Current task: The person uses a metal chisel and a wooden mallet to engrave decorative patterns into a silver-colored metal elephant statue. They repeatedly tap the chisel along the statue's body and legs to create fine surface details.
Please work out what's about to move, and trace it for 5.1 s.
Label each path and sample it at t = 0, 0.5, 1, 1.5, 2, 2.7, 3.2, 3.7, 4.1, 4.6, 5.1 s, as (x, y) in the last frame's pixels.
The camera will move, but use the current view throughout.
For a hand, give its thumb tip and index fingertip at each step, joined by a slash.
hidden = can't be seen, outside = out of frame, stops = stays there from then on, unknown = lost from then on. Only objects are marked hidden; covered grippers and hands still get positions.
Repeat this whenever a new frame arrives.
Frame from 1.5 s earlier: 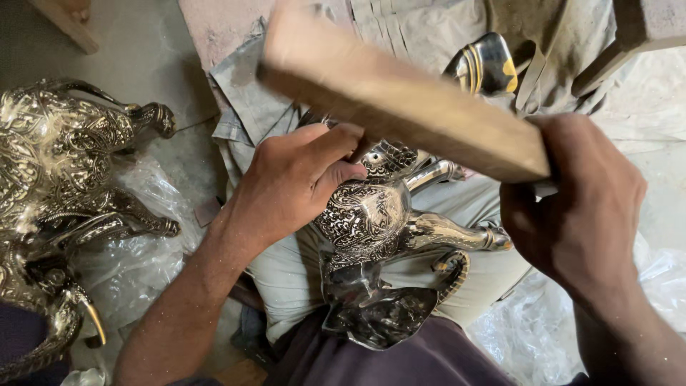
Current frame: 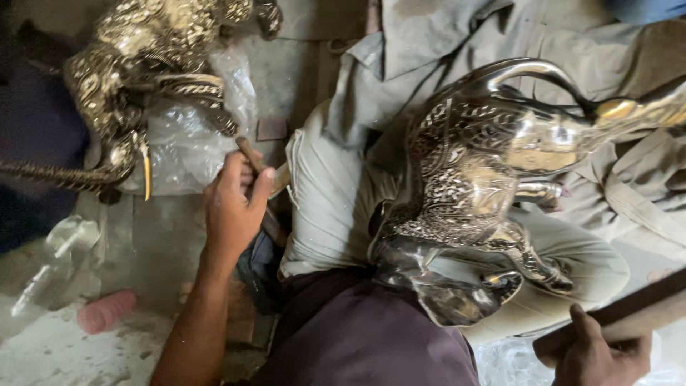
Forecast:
wooden mallet bar: (627, 314) (627, 153) (535, 157) (504, 131) (520, 154) (512, 143) (527, 123) (534, 143) (537, 147) (537, 134) (544, 131)
metal chisel: (253, 158) (246, 146) (241, 136) (498, 175) (506, 168) (641, 196) (580, 173) (592, 208) (514, 241) (513, 233) (522, 235)
small flat sharpening stone: (271, 129) (267, 133) (264, 137) (532, 168) (538, 176) (534, 180) (526, 183) (532, 192) (539, 189) (548, 182) (557, 176)
left hand: (267, 174)/(256, 161) (281, 154)/(284, 139) (261, 137)/(252, 123) (533, 155)/(536, 126) (545, 171)/(539, 104) (542, 156)/(542, 133) (575, 123)/(553, 128) (584, 166)/(553, 153) (601, 151)/(560, 137) (597, 148)/(554, 140) (582, 147)/(566, 139)
right hand: (574, 310)/(604, 312) (534, 238)/(569, 227) (498, 227)/(550, 212) (467, 222)/(533, 204) (564, 213)/(627, 163) (581, 224)/(588, 202) (502, 192)/(542, 160) (552, 211)/(564, 194) (516, 267)/(535, 236) (509, 262)/(521, 236) (510, 266)/(532, 239)

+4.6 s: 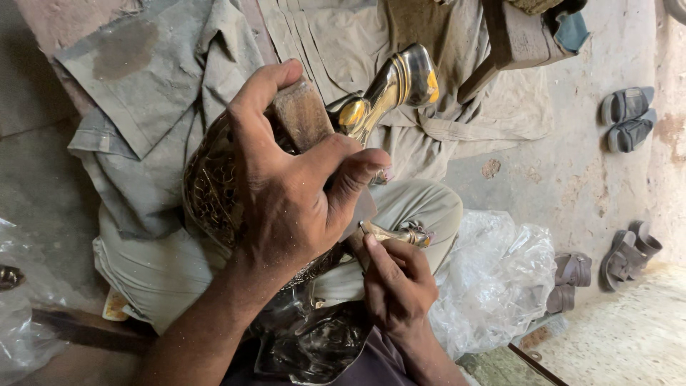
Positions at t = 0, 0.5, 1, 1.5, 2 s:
wooden mallet bar: (327, 161) (329, 162) (337, 176) (334, 182) (333, 183)
left hand: (384, 167)/(351, 151) (365, 184)/(359, 151) (374, 184)/(357, 171) (375, 178)/(368, 175) (374, 172)/(358, 163)
right hand: (377, 261)/(373, 239) (377, 273)/(382, 242) (382, 255)/(376, 240) (373, 245)/(379, 237) (376, 238)/(381, 230)

